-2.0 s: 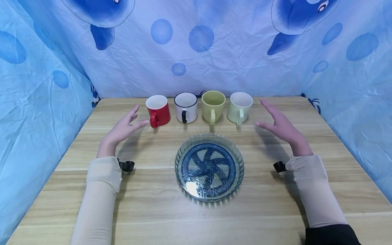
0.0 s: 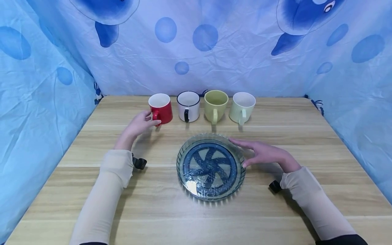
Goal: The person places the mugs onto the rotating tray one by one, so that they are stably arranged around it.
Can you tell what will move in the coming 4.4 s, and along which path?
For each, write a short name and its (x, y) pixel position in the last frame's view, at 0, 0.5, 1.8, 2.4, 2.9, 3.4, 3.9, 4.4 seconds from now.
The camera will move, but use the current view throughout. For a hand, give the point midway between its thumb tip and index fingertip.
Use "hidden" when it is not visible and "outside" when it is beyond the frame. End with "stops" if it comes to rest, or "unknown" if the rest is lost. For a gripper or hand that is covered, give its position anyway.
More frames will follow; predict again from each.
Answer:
red mug with white interior: (161, 109) (161, 109) (160, 109) (159, 109) (158, 109) (157, 102) (160, 100) (168, 104)
left hand: (152, 115) (152, 115) (150, 118) (145, 113) (143, 113) (142, 107) (144, 106) (150, 111)

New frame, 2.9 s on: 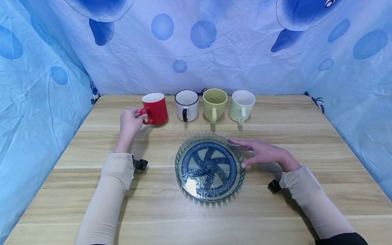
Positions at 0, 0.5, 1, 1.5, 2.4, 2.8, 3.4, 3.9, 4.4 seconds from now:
red mug with white interior: (156, 109) (155, 101) (158, 99) (166, 103) (187, 113) (194, 118) (202, 125) (205, 130) (208, 134)
left hand: (140, 113) (139, 107) (140, 106) (147, 111) (166, 120) (173, 124) (179, 129) (182, 133) (184, 136)

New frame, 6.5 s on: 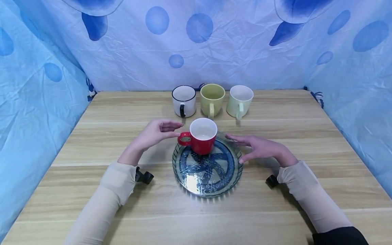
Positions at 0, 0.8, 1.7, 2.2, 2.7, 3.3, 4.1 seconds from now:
left hand: (177, 129) (173, 111) (177, 110) (178, 112) (173, 113) (170, 108) (166, 106)

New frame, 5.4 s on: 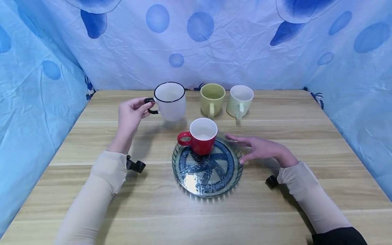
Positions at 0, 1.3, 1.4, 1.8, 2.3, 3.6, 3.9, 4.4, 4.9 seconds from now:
red mug with white interior: (203, 137) (208, 136) (209, 136) (211, 135) (214, 136) (223, 139) stops
white mug with black rim and handle: (170, 101) (165, 109) (165, 109) (168, 112) (172, 119) (186, 126) (189, 129) (192, 132) (191, 134)
left hand: (147, 100) (138, 107) (139, 107) (141, 109) (144, 115) (159, 122) (162, 126) (165, 129) (165, 132)

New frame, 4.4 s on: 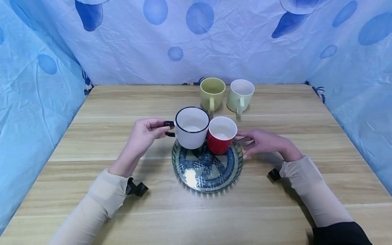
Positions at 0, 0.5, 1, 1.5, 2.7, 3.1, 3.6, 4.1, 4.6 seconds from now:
white mug with black rim and handle: (192, 128) (191, 130) (193, 132) (194, 135) stops
left hand: (165, 125) (164, 129) (167, 132) (169, 135) (168, 137) (166, 133) (168, 140) (169, 148) (171, 150)

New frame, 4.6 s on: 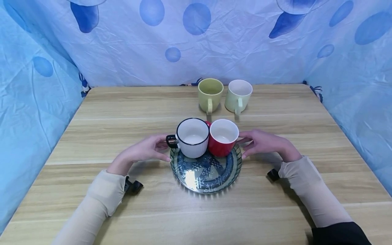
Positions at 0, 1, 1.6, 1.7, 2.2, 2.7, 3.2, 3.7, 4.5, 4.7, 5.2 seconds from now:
right hand: (233, 148) (233, 149) (233, 149) (233, 148) (234, 144) (239, 121) (238, 113) (241, 109) (237, 108) (239, 108) (244, 107)

